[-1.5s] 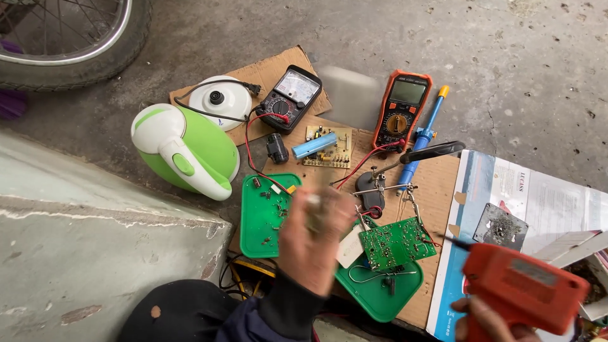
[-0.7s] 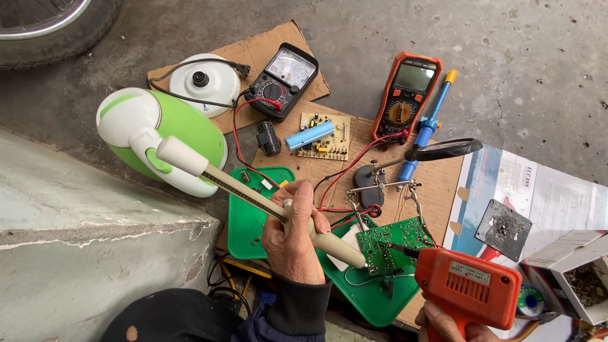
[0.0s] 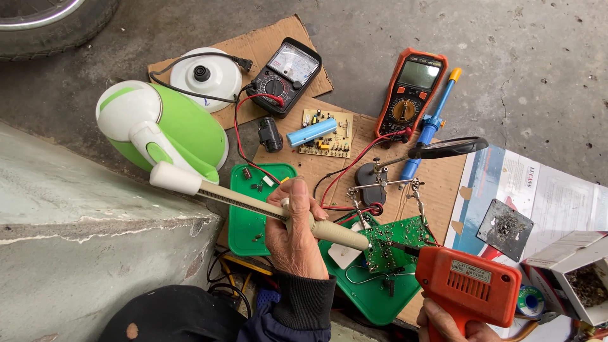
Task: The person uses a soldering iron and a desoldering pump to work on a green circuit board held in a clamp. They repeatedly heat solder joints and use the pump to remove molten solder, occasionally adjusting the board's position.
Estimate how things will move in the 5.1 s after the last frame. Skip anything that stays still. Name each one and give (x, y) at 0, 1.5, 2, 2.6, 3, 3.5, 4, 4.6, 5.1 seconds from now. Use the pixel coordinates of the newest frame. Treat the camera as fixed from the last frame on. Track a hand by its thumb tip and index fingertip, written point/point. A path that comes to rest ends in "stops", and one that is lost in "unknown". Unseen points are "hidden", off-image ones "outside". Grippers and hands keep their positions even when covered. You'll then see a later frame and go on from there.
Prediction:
beige desoldering pump: (266, 209) (267, 215) (267, 223) (268, 218) (229, 210) (287, 238) (288, 236) (474, 262) (453, 246)
orange soldering gun: (465, 287) (465, 282) (465, 283) (464, 282) (589, 322) outside outside outside outside
left hand: (296, 187)/(303, 191) (285, 191)/(294, 189) (293, 194)/(295, 204) (309, 192)/(299, 202) (264, 200)/(252, 192) (313, 245)/(292, 220) (312, 244)/(295, 227) (524, 330)/(486, 296) (378, 239)/(364, 213)
right hand: (426, 300)/(427, 298) (431, 295)/(428, 294) (430, 294)/(426, 295) (429, 294)/(426, 296) (539, 315)/(513, 317) outside/(583, 310) (599, 291)/(577, 290) (449, 310)/(460, 277) (464, 258)/(477, 245)

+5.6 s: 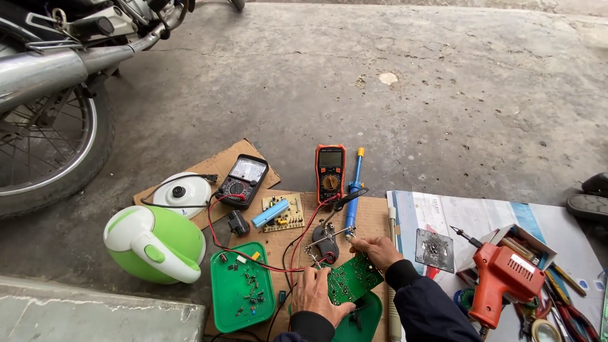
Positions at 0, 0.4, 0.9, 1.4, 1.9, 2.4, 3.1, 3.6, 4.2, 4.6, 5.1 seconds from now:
green and yellow circuit board: (353, 279) (359, 284) (356, 285) (351, 287) (355, 285) (335, 311) outside outside outside outside outside
looped metal tweezers: (345, 315) (345, 315) (345, 315) (345, 315) (345, 315) hidden hidden hidden outside outside outside
left hand: (353, 306)/(328, 273) (351, 312)/(334, 275) (350, 311)/(336, 275) (317, 262)/(311, 269) (318, 260)/(315, 266) (298, 274)/(334, 293) (251, 312)/(291, 313) (253, 314)/(278, 315) (315, 336)/(323, 319) (321, 338)/(323, 321) (322, 341)/(328, 323)
right hand: (352, 240)/(351, 252) (350, 237)/(354, 251) (377, 260)/(380, 263) (372, 271)/(369, 274) (378, 269)/(373, 272) outside/(350, 332) (340, 329)/(336, 317) (347, 310)/(335, 304) outside/(418, 341) outside outside

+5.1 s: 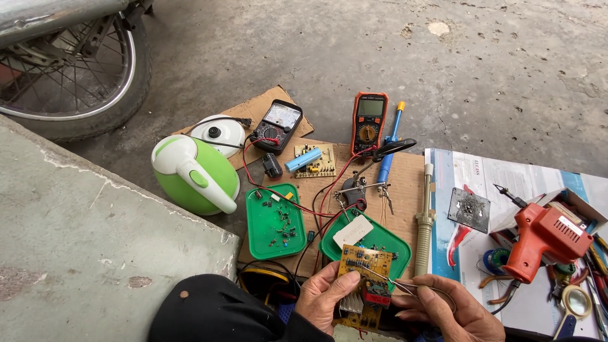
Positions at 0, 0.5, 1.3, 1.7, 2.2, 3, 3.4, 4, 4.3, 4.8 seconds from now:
green and yellow circuit board: (364, 287) (363, 284) (365, 286) (370, 291) (369, 293) (373, 303) (374, 306) (373, 306) (373, 308) (368, 304)
looped metal tweezers: (404, 286) (403, 288) (384, 288) (382, 291) (380, 292) (384, 292) (383, 294) (383, 293) (383, 295) (390, 293)
left hand: (355, 273)/(360, 259) (357, 276)/(361, 260) (360, 280)/(360, 269) (364, 286)/(361, 275) (364, 287)/(361, 276) (366, 287)/(367, 283) (368, 290)/(371, 285) (368, 289)/(367, 286) (370, 290)/(370, 289) (360, 281)/(364, 276)
right hand: (423, 291)/(412, 281) (423, 296)/(412, 284) (391, 296)/(387, 298) (391, 293)/(388, 309) (391, 307)/(384, 297) (399, 300)/(396, 306) (395, 300)/(397, 320) (396, 305)/(405, 311) (394, 300)/(407, 329) (407, 300)/(401, 309)

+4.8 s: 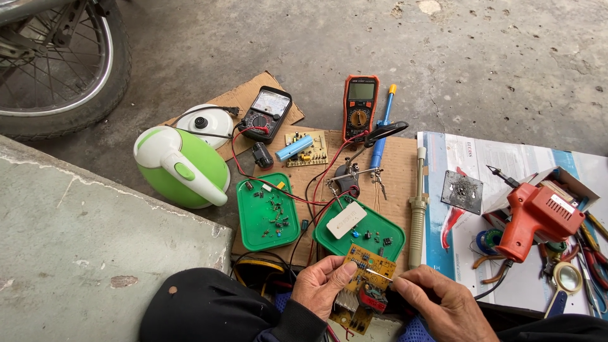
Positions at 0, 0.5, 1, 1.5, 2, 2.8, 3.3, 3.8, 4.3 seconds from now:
looped metal tweezers: (383, 276) (376, 272) (375, 272) (371, 273) (370, 274) (370, 275) (370, 274) (371, 270) (375, 270)
right hand: (400, 283)/(395, 291) (387, 284)/(387, 278) (386, 281)/(389, 273) (378, 284)/(386, 276) (386, 292)/(382, 280) (376, 288)/(379, 281) (376, 288)/(376, 280) (378, 281)/(378, 276) (383, 272)/(379, 277)

